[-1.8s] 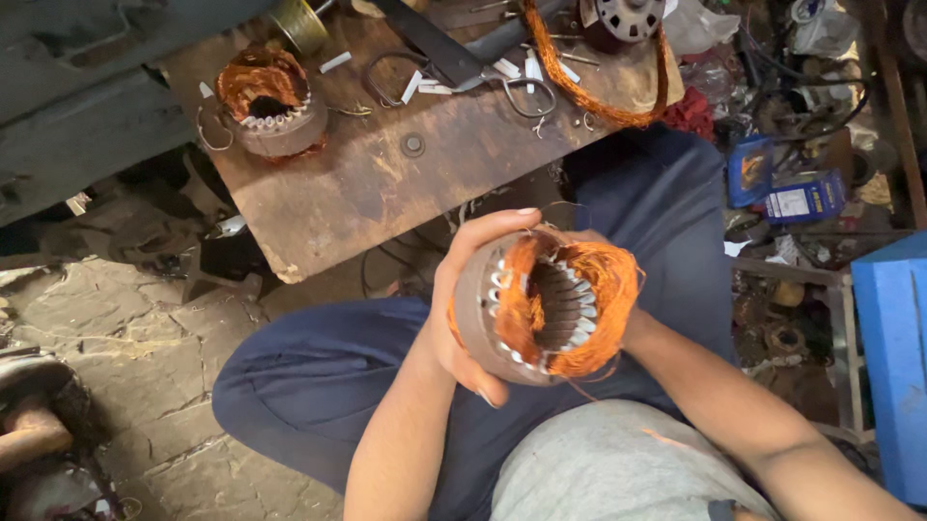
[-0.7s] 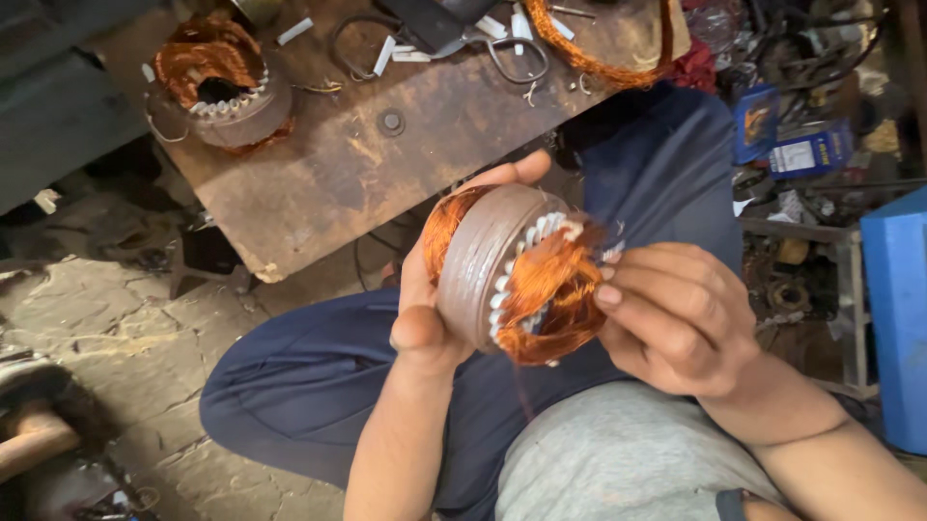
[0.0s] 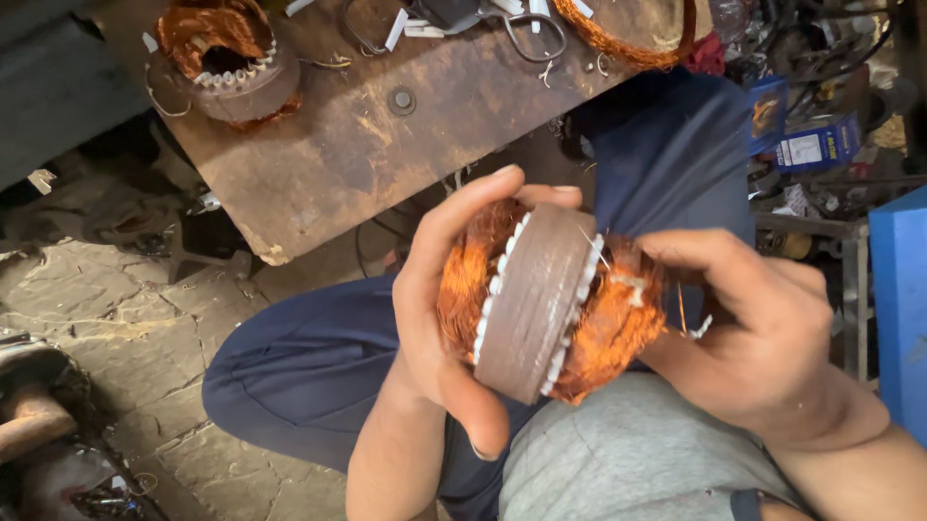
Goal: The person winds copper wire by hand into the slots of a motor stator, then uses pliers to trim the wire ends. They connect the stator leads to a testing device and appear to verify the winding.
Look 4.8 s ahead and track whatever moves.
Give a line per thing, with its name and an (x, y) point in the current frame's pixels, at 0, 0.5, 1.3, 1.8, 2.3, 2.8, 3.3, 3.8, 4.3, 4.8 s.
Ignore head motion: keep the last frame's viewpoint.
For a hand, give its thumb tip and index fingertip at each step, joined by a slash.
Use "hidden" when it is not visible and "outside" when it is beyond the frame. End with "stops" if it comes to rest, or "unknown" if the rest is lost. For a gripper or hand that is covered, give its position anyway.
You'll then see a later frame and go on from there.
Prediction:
motor stator with copper windings: (545, 304) (480, 274) (601, 274) (581, 269) (655, 250) (637, 253) (612, 249) (594, 302) (619, 314) (578, 298)
left hand: (479, 455)/(506, 167) (406, 399)/(457, 146) (667, 389)/(443, 256) (644, 394)/(410, 251) (634, 384)/(552, 223) (557, 325)/(507, 304) (197, 279)/(197, 257) (639, 374)/(542, 203) (672, 357)/(569, 251) (646, 410)/(521, 228)
right hand: (616, 303)/(647, 242) (580, 262)/(591, 238) (598, 255)/(593, 207) (565, 270)/(572, 211) (574, 267)/(578, 212) (580, 260)/(580, 207) (577, 260)/(577, 212) (583, 277)/(578, 229) (604, 302)/(594, 257) (565, 265)/(557, 227)

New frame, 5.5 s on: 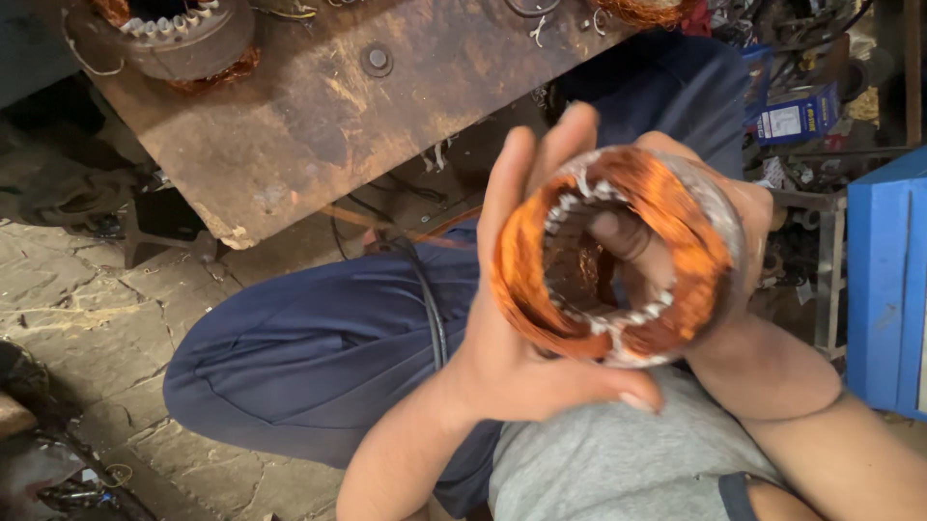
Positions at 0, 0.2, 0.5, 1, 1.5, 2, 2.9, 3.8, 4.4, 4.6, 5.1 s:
motor stator with copper windings: (616, 256) (504, 227) (465, 224) (520, 211) (560, 175) (547, 201) (548, 173) (551, 174) (543, 182) (530, 180) (534, 199)
left hand: (642, 416)/(512, 176) (419, 353)/(503, 148) (326, 342)/(525, 139) (387, 309)/(550, 173) (421, 240)/(529, 169) (437, 235)/(526, 139) (453, 230)/(511, 145) (464, 223)/(507, 139) (398, 226)/(549, 152) (388, 239)/(550, 147) (393, 223)/(546, 156)
right hand: (582, 214)/(591, 187) (582, 272)/(592, 217) (599, 304)/(614, 262) (580, 313)/(584, 289) (637, 288)/(655, 259) (679, 244)/(639, 240) (627, 263)/(631, 242) (673, 234)/(701, 211) (579, 296)/(627, 249) (571, 300)/(589, 269) (610, 269)/(629, 259)

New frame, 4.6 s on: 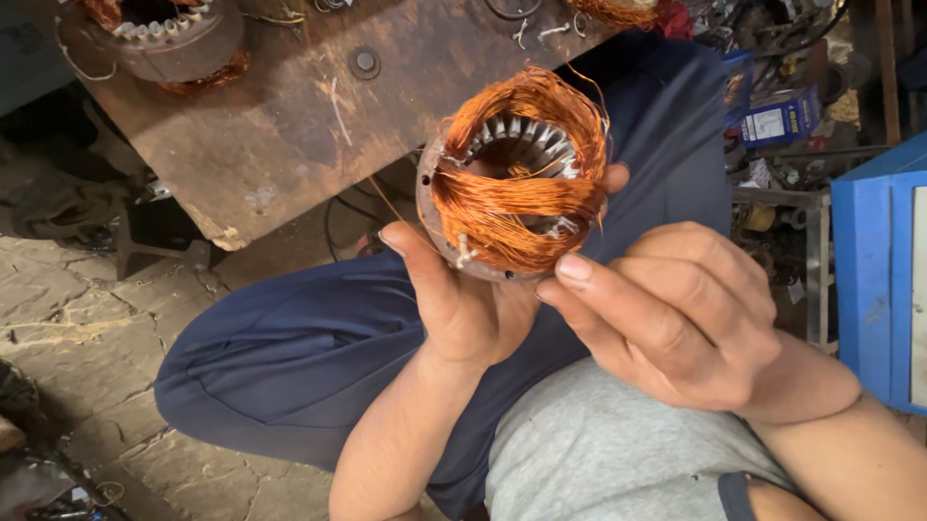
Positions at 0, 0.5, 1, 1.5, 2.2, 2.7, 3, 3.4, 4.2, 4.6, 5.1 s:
motor stator with copper windings: (513, 177) (519, 197) (525, 188) (505, 186) (497, 194) (506, 228) (507, 222) (497, 229) (511, 226) (532, 255) (518, 294)
left hand: (375, 236)/(533, 146) (380, 222)/(530, 155) (396, 210)/(521, 148) (375, 209)/(521, 156) (365, 210)/(506, 167) (370, 258)/(486, 169) (370, 263)/(496, 190) (357, 250)/(474, 184) (381, 250)/(501, 179) (421, 295)/(524, 154) (399, 372)/(533, 172)
right hand: (556, 293)/(570, 259) (593, 261)/(608, 247) (588, 260)/(613, 238) (581, 260)/(613, 247) (599, 271)/(642, 212) (532, 355)/(575, 259) (519, 323)/(562, 285) (530, 319)/(552, 296) (560, 280)/(591, 272) (554, 322)/(600, 287) (572, 320)/(620, 316)

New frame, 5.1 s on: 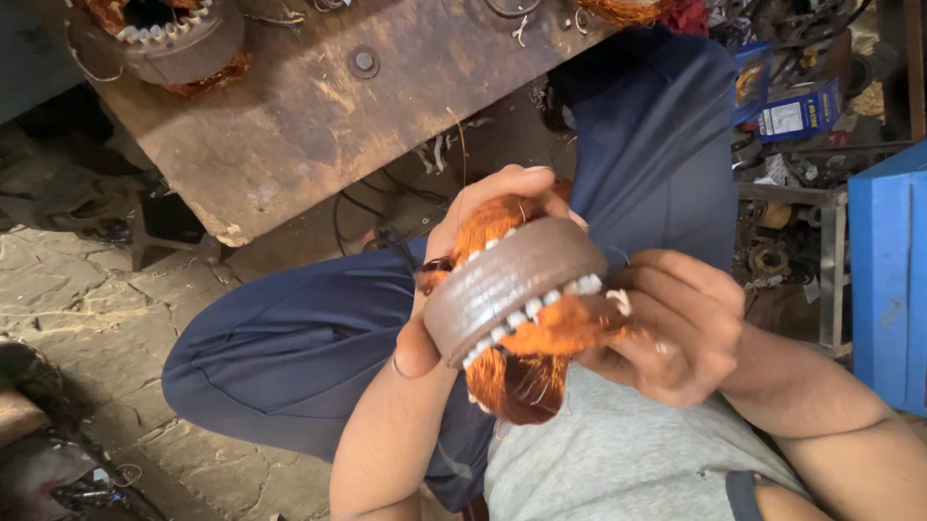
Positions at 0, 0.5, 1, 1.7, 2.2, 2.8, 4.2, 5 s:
motor stator with copper windings: (519, 297) (509, 274) (505, 234) (511, 269) (514, 295) (520, 305) (460, 192) (470, 213)
left hand: (396, 373)/(536, 175) (379, 339)/(530, 165) (377, 268)/(508, 141) (399, 325)/(530, 160) (413, 311)/(520, 190) (415, 267)/(553, 203) (360, 184)/(458, 141) (367, 182)/(476, 162)
right hand: (575, 322)/(623, 320) (563, 320)/(592, 311) (555, 326)/(578, 301) (642, 222)/(647, 198) (575, 183)/(560, 166) (617, 63)/(588, 69) (543, 232)/(563, 221) (522, 251)/(551, 204)

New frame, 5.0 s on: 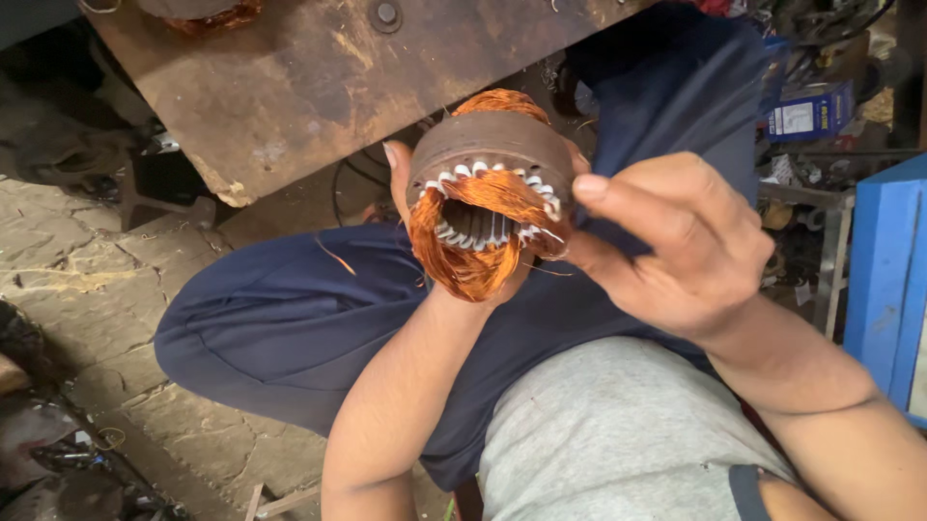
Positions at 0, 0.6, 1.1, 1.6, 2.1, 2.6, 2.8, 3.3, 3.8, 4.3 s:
motor stator with copper windings: (490, 191) (510, 195) (523, 176) (523, 164) (513, 146) (516, 130) (516, 128) (526, 127) (531, 130) (531, 137)
left hand: (381, 153)/(497, 139) (383, 157)/(497, 136) (404, 149)/(506, 126) (408, 148)/(499, 117) (435, 155)/(478, 96) (432, 135)/(469, 81) (424, 142)/(481, 98) (458, 176)/(465, 89) (515, 173)/(458, 98) (428, 169)/(498, 94)
right hand: (545, 233)/(585, 184) (592, 219)/(620, 190) (627, 236)/(661, 177) (676, 174)/(677, 164) (582, 234)/(556, 202) (532, 269)/(529, 258) (518, 283)/(524, 273) (571, 301)/(595, 283) (649, 249)/(668, 240) (823, 332)/(853, 287)

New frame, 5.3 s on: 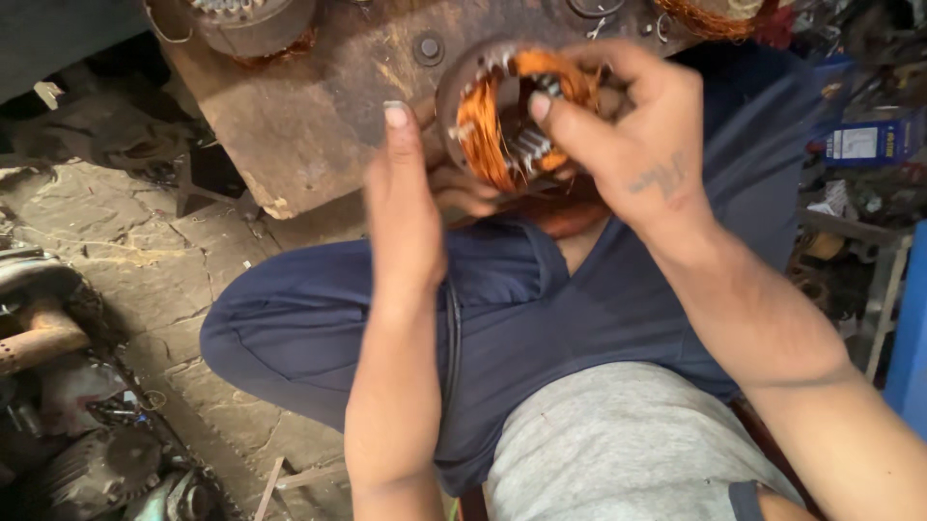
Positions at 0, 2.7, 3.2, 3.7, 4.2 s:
motor stator with copper windings: (514, 119) (478, 48) stops
thin knife with grey handle: hidden hidden hidden (618, 192) (571, 167)
left hand: (399, 116)/(440, 98) (479, 133)/(488, 111) (487, 133)/(489, 112) (488, 146)/(495, 127) (496, 146)/(499, 129)
right hand: (544, 104)/(554, 67) (668, 2)/outside (885, 52)/(870, 54) (616, 189)/(621, 172) (578, 169)/(576, 145)

